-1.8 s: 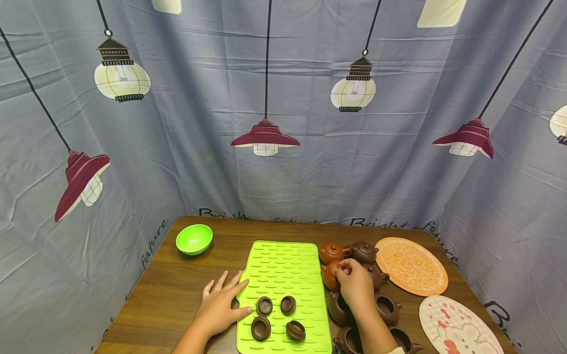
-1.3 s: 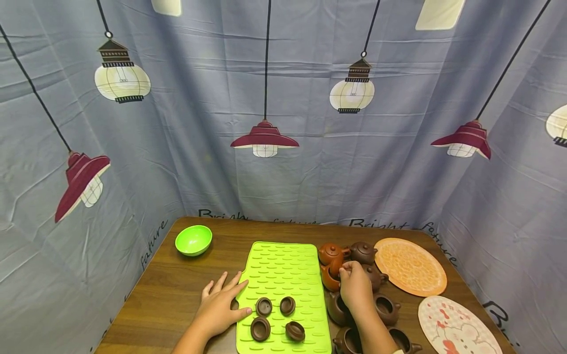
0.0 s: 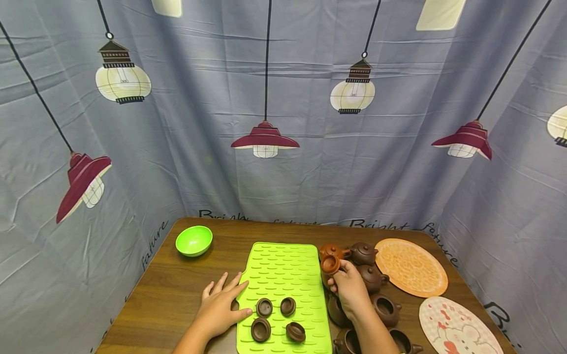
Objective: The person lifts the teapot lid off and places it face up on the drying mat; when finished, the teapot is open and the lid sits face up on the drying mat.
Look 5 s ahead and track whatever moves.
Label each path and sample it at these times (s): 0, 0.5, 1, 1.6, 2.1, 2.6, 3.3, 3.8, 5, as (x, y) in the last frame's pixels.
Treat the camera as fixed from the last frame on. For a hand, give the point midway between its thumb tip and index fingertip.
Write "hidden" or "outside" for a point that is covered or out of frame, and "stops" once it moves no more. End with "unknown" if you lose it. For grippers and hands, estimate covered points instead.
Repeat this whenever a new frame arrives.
orange clay teapot lid: (330, 265) (319, 266) (306, 266) (284, 268) (266, 274) (259, 282) (263, 284) stops
right hand: (337, 265) (327, 268) (315, 270) (292, 271) (275, 275) (268, 283) (273, 286) stops

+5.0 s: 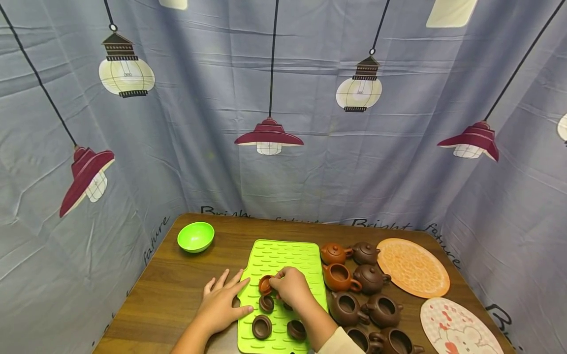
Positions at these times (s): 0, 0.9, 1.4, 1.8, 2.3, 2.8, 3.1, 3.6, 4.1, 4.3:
right hand: (277, 284) (282, 278) (306, 273) (327, 271) (355, 270) (376, 270) stops

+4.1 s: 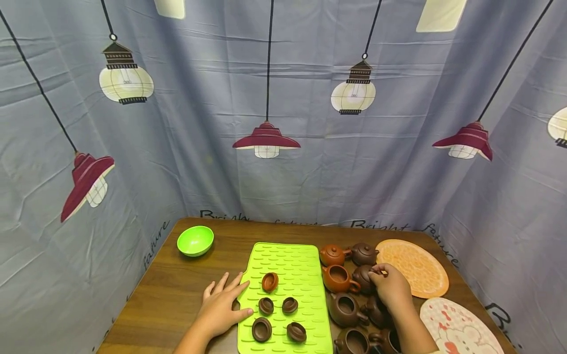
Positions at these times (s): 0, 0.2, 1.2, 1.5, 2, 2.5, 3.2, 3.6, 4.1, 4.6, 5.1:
dark brown teapot lid: (369, 271) (368, 270) (372, 265) (368, 261) (359, 258) (344, 256) (317, 258) (303, 264) (293, 274) (291, 281) (290, 283)
right hand: (377, 272) (378, 272) (378, 268) (373, 263) (362, 261) (348, 258) (322, 261) (310, 267) (301, 277) (300, 283) (299, 284)

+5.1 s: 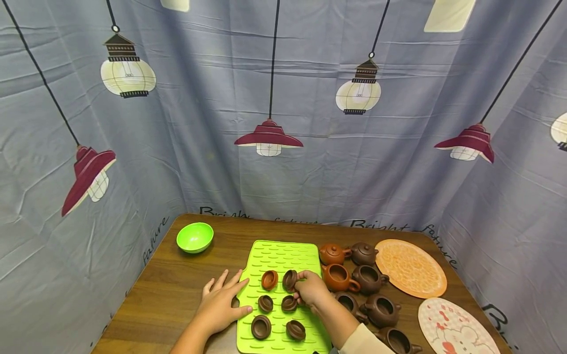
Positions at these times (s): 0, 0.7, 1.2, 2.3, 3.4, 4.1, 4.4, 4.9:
right hand: (299, 283) (302, 282) (304, 279) (325, 254) (339, 249) stops

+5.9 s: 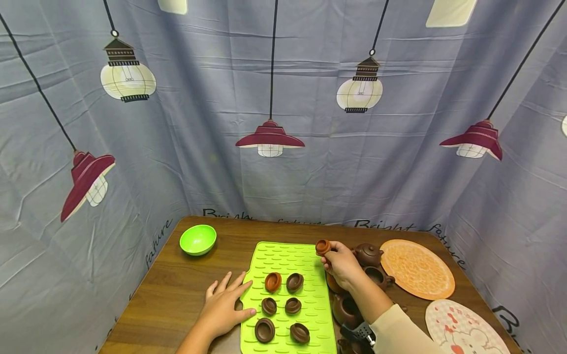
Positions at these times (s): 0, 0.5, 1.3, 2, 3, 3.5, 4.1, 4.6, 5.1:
small orange clay teapot lid: (322, 247) (314, 247) (296, 252) (282, 255) (275, 261) stops
right hand: (327, 248) (318, 249) (302, 254) (288, 257) (280, 264) (280, 267) (281, 268) (291, 260) (317, 251)

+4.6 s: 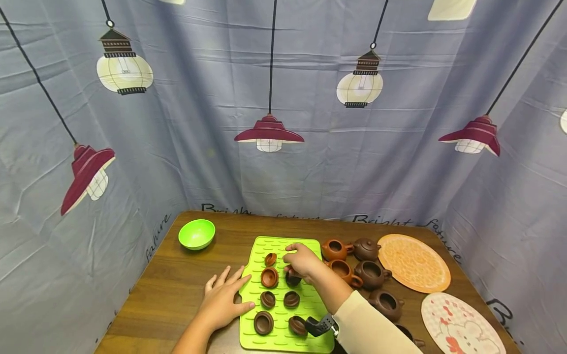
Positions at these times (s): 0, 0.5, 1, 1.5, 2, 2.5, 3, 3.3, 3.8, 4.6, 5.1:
small dark brown teapot lid: (367, 244) (367, 244) (367, 244) (367, 244) (367, 242) (367, 243) (367, 242) (365, 240) (346, 234) (309, 240) (297, 249)
right hand: (289, 255) (315, 246) (353, 234) (372, 239) (377, 246) (375, 244) (378, 243) (374, 238) (353, 236) (314, 243) (303, 252)

